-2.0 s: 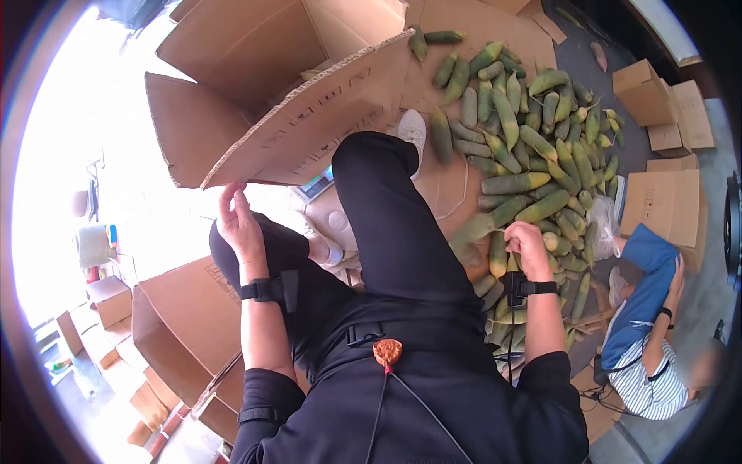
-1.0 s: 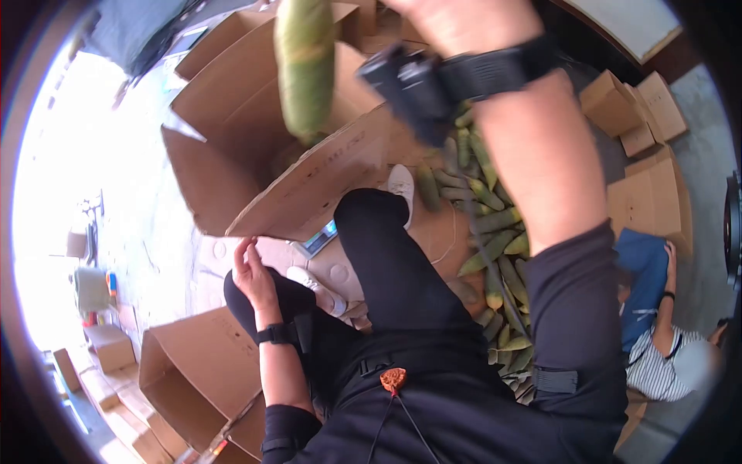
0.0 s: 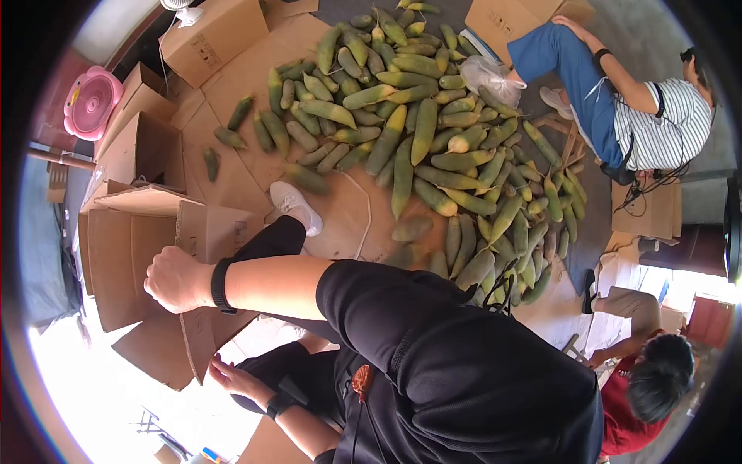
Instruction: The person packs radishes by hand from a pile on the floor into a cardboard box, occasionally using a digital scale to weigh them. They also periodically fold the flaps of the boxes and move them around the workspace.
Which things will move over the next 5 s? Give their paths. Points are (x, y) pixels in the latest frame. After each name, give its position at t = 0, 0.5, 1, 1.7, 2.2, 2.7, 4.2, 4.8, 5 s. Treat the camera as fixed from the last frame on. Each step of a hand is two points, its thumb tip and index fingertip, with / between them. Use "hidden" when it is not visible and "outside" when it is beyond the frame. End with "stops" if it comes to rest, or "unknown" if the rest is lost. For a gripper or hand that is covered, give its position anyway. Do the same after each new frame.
right hand: (165, 291)/(170, 287) (172, 291)/(178, 291) (175, 291)/(180, 291) (175, 291)/(181, 291) (176, 292)/(180, 290) (220, 220)/(219, 220) (354, 290)/(348, 292) (366, 276)/(368, 274) (366, 275)/(368, 274)

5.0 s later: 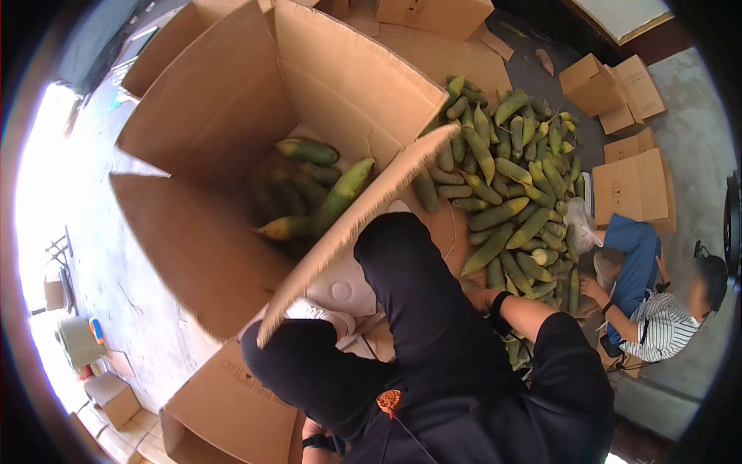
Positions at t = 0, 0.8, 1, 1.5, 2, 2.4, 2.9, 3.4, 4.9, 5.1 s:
right hand: (454, 313)/(449, 312) (453, 320)/(441, 317) (448, 317)/(438, 316) (450, 314)/(443, 315) (452, 311)/(438, 310) (455, 308)/(450, 307) (457, 313)/(450, 306) (451, 307)/(440, 306) (430, 307)/(426, 301) (425, 303)/(423, 308)

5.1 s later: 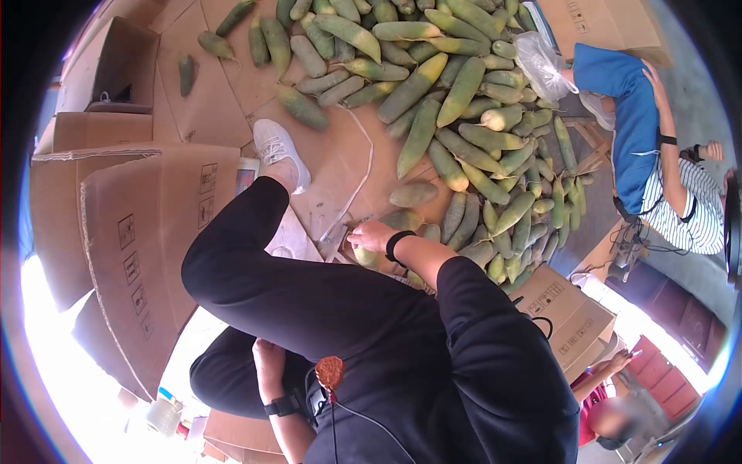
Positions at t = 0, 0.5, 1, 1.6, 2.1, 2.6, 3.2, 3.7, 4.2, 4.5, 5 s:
green radish: (369, 254) (377, 249) (292, 166) hidden hidden hidden hidden hidden hidden hidden hidden
short pale green radish: (414, 194) (414, 194) (414, 194) (414, 194) (414, 194) (414, 194) (414, 194) (414, 194) (407, 193) (402, 193) (393, 193)
left hand: (279, 335)/(277, 331) (274, 337)/(272, 329) (256, 343)/(251, 332) (177, 417)/(158, 429) (161, 389)/(151, 385) (160, 392)/(141, 406) (160, 380)/(161, 372) (159, 375)/(159, 366) stops
right hand: (352, 244)/(356, 247) (373, 231)/(383, 243) (348, 136)/(345, 156) unknown

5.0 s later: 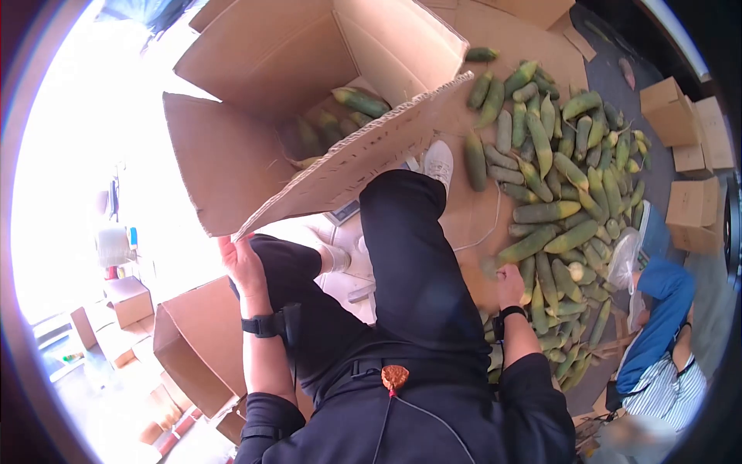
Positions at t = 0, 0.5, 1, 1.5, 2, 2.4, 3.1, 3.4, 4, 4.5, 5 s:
short pale green radish: (493, 269) (524, 142) (285, 147) hidden hidden hidden hidden hidden hidden hidden hidden
long slender green radish: hidden hidden hidden hidden (526, 317) (526, 317) (526, 317) (517, 305) (498, 304) (490, 319) (499, 301)
left hand: (234, 228)/(235, 220) (233, 228)/(236, 225) (234, 230)/(236, 220) (236, 230)/(243, 226) (242, 228)/(247, 223) (244, 228)/(248, 221) (247, 219)/(252, 215) (246, 219)/(250, 213) (243, 222)/(247, 215) (239, 223)/(238, 213) (239, 228)/(235, 214)
right hand: (501, 273)/(502, 272) (566, 182)/(576, 180) (292, 111)/(291, 120) (271, 145)/(295, 147) (283, 164)/(303, 162) (481, 197)/(478, 195) (509, 342)/(519, 340) (505, 340)/(507, 344) (503, 339)/(505, 338) (504, 327)/(509, 321) (548, 269)/(549, 266)

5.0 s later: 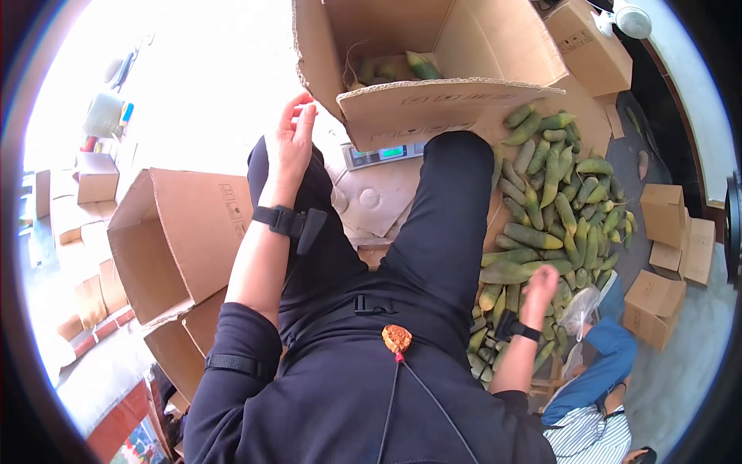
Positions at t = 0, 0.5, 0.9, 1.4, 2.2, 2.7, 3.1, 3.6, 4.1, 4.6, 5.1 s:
long slender green radish: (510, 273) (699, 98) hidden hidden hidden hidden hidden hidden hidden hidden hidden
long green radish: hidden hidden hidden hidden hidden hidden hidden hidden hidden (570, 256) (572, 55)
left hand: (311, 106)/(309, 94) (315, 106)/(314, 98) (310, 105)/(314, 99) (309, 102)/(313, 100) (322, 102)/(323, 103) (323, 103)/(325, 102) (329, 102)/(329, 102) (311, 96)/(314, 100) (305, 96)/(317, 100) (303, 99)/(316, 98) (297, 99)/(307, 92)

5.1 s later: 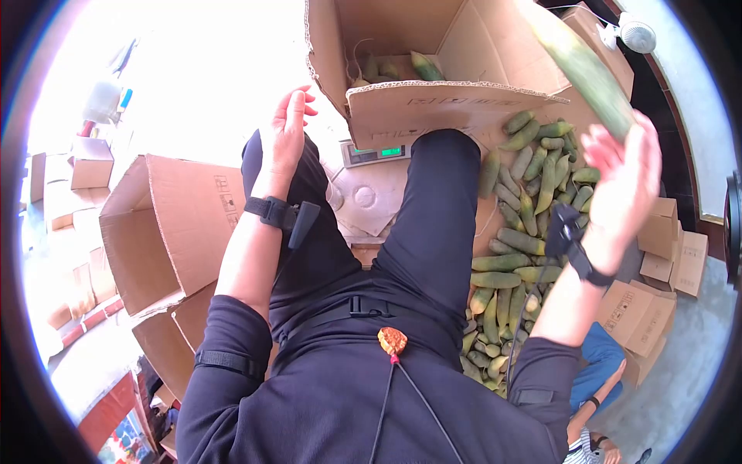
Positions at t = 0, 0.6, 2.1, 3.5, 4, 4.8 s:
long green radish: (579, 67) (386, 59) stops
green radish with long root: hidden hidden (467, 289) (465, 282) (531, 236) (460, 48)
left hand: (300, 93)/(310, 86) (297, 94)/(309, 87) (319, 98)/(322, 97) (315, 98)/(320, 104) (326, 99)/(323, 93) (326, 98)/(323, 92)
right hand: (637, 133)/(626, 112) (528, 205)/(525, 195) (437, 299)/(444, 292) (491, 292)/(485, 296) (580, 260)/(572, 260) (626, 27)/(605, 22)

